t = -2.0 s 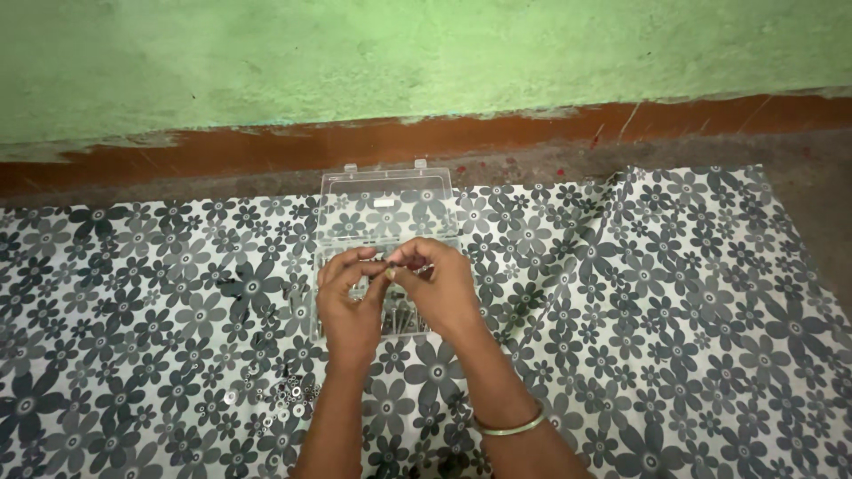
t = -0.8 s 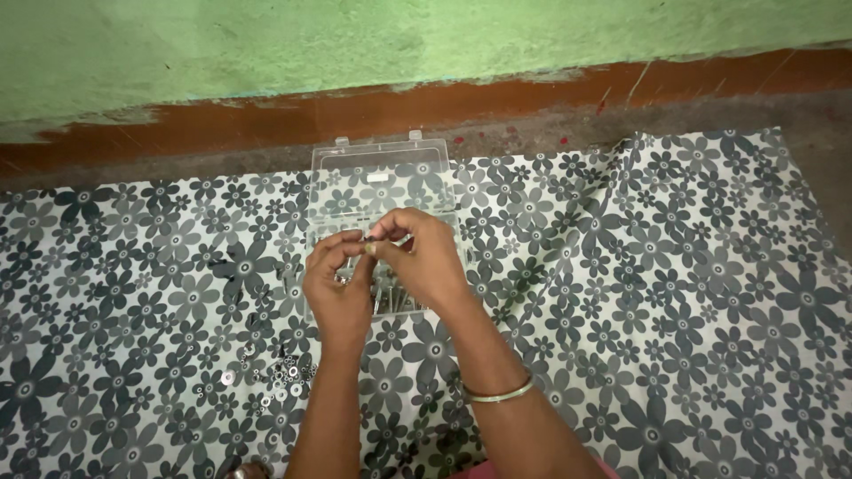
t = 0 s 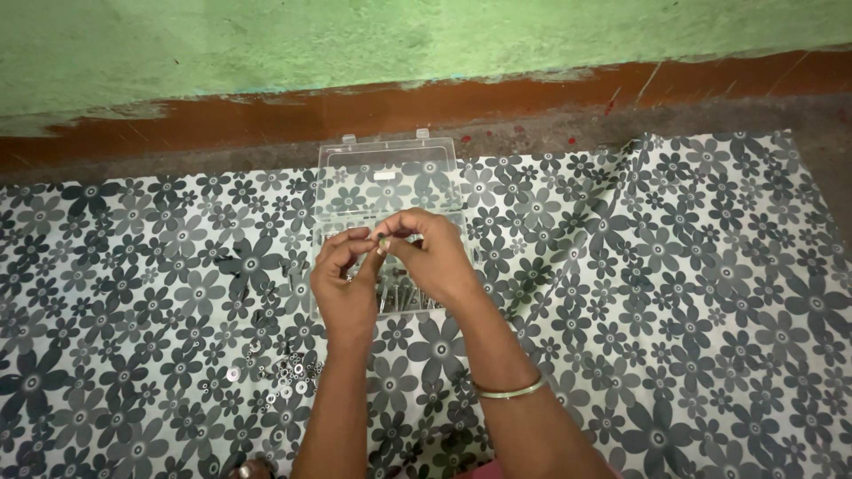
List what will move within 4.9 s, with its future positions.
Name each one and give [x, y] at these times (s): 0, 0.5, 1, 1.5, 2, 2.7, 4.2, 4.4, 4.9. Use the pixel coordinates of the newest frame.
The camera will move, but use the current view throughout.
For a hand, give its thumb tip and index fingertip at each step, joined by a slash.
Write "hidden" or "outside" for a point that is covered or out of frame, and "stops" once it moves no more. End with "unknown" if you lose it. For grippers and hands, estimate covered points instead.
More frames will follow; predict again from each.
left hand: [381, 248]/[377, 242] [379, 251]/[378, 244] [379, 255]/[378, 248] [366, 284]/[364, 261] [371, 288]/[357, 260] [370, 292]/[358, 268] stops

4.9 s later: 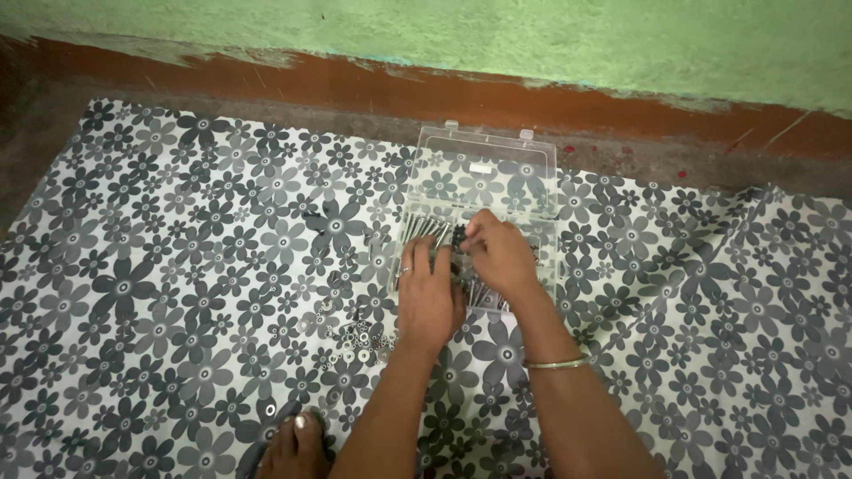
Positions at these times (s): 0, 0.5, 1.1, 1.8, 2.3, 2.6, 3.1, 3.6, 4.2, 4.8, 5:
small black screw: hidden hidden hidden hidden hidden hidden [379, 281] [460, 266] stops
left hand: [450, 286]/[446, 249] [449, 285]/[446, 249] [449, 284]/[445, 250] [447, 281]/[442, 246] [331, 314]/[340, 302] [338, 323]/[344, 318] [373, 292]/[371, 284] [452, 280]/[448, 273] [455, 276]/[453, 265] stops
right hand: [478, 245]/[472, 230] [475, 249]/[465, 233] [477, 251]/[467, 231] [454, 235]/[459, 226] [365, 307]/[353, 313] [366, 312]/[361, 310] [385, 284]/[385, 281] [463, 276]/[464, 262] [465, 267]/[467, 253] stops

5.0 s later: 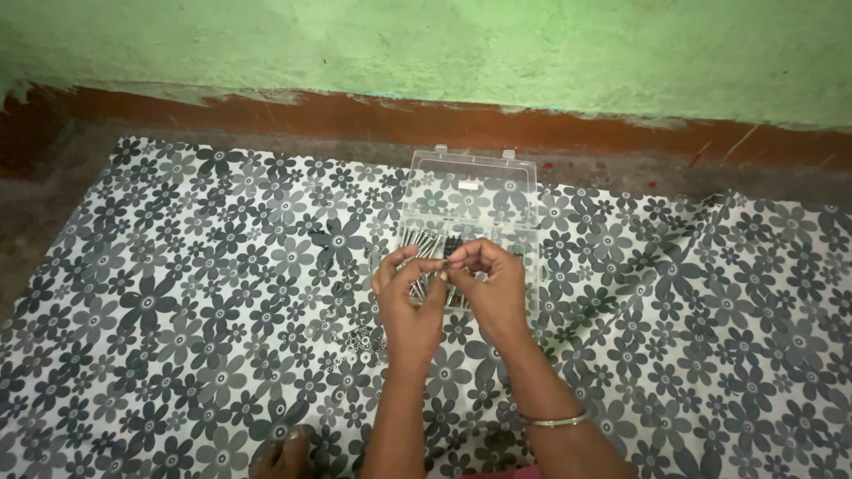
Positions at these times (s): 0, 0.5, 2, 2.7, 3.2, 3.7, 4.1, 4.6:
small black screw: [445, 267] [449, 264] [444, 263] [445, 260] [470, 251] hidden hidden hidden
left hand: [441, 280]/[439, 268] [443, 277]/[444, 265] [439, 277]/[437, 267] [440, 272]/[438, 266] [452, 291]/[442, 251] [471, 298]/[443, 244] stops
right hand: [449, 271]/[453, 260] [451, 267]/[458, 258] [450, 267]/[451, 261] [451, 267]/[452, 254] [478, 257]/[474, 242] [466, 258]/[467, 253] [461, 257]/[462, 254] [458, 257]/[458, 255]

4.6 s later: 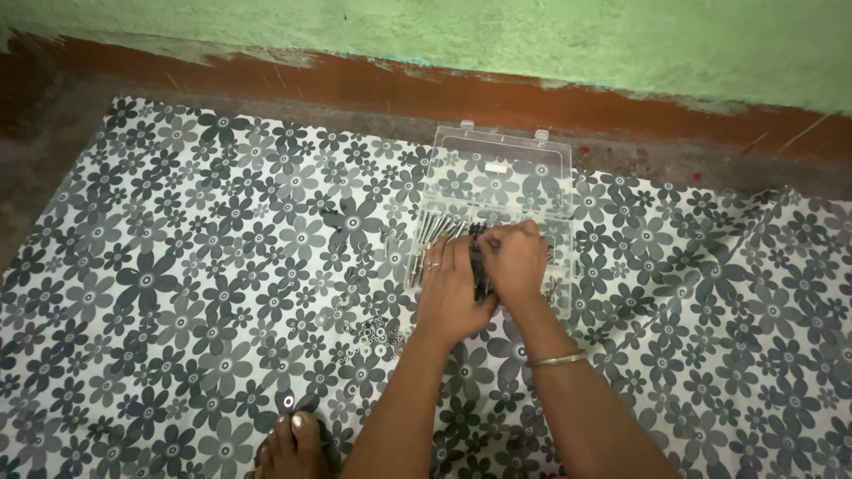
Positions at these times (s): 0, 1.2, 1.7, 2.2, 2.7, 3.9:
left hand: [492, 292]/[466, 237] [425, 265]/[420, 246] [328, 241]/[324, 230] [319, 221]/[320, 207] [328, 229]/[327, 221] [451, 272]/[451, 262]
right hand: [482, 244]/[483, 242] [437, 243]/[437, 237] [359, 239]/[353, 229] [361, 209]/[351, 201] [357, 200]/[360, 201] [472, 269]/[466, 266]

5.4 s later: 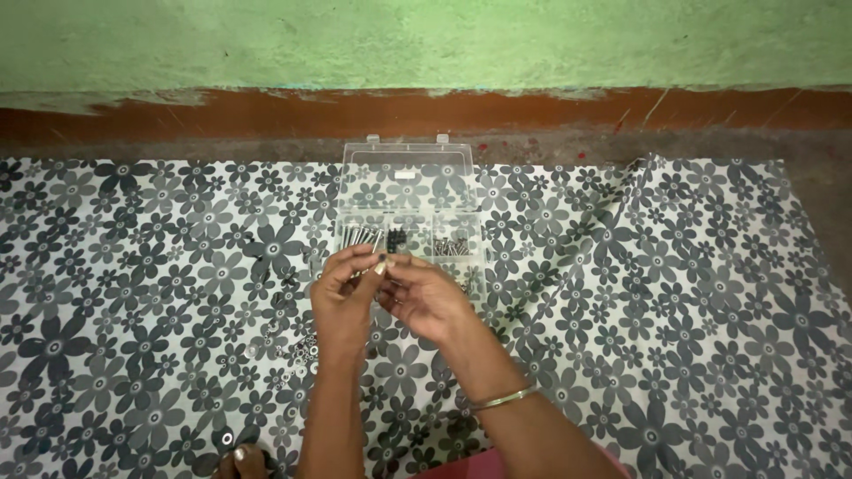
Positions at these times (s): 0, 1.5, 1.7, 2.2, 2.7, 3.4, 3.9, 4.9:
small black screw: [383, 258] [391, 253] [390, 254] [389, 253] [391, 251] [410, 241] hidden hidden
left hand: [379, 270]/[380, 257] [392, 267]/[388, 252] [391, 269]/[388, 251] [392, 269]/[387, 252] [401, 270]/[388, 246] [384, 279]/[379, 248] [398, 282]/[383, 243] [402, 287]/[384, 246]
right hand: [391, 265]/[390, 259] [397, 253]/[395, 253] [397, 254]/[395, 252] [398, 254]/[394, 253] [399, 250]/[395, 248] [413, 242]/[414, 239] [408, 248]/[405, 244] [409, 248]/[404, 246]

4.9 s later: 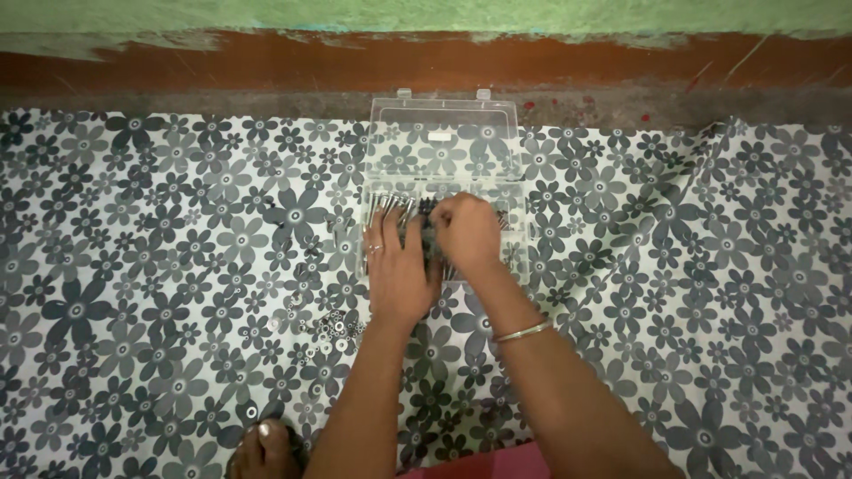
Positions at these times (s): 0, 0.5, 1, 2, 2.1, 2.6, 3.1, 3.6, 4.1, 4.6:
small black screw: hidden hidden hidden [419, 217] [425, 216] [432, 205] stops
left hand: [432, 260]/[415, 215] [363, 244]/[357, 225] [272, 227]/[277, 217] [410, 222]/[415, 214] [415, 221]/[420, 213] [412, 221]/[424, 204] [410, 223]/[425, 202] [415, 223]/[431, 201] stops
right hand: [440, 218]/[435, 215] [410, 216]/[407, 211] [387, 226]/[383, 221] [426, 226]/[422, 212] [433, 226]/[430, 211] [437, 210]/[437, 188] [438, 206]/[440, 179] [445, 206]/[448, 175] [441, 206]/[445, 171] [440, 206]/[443, 166]

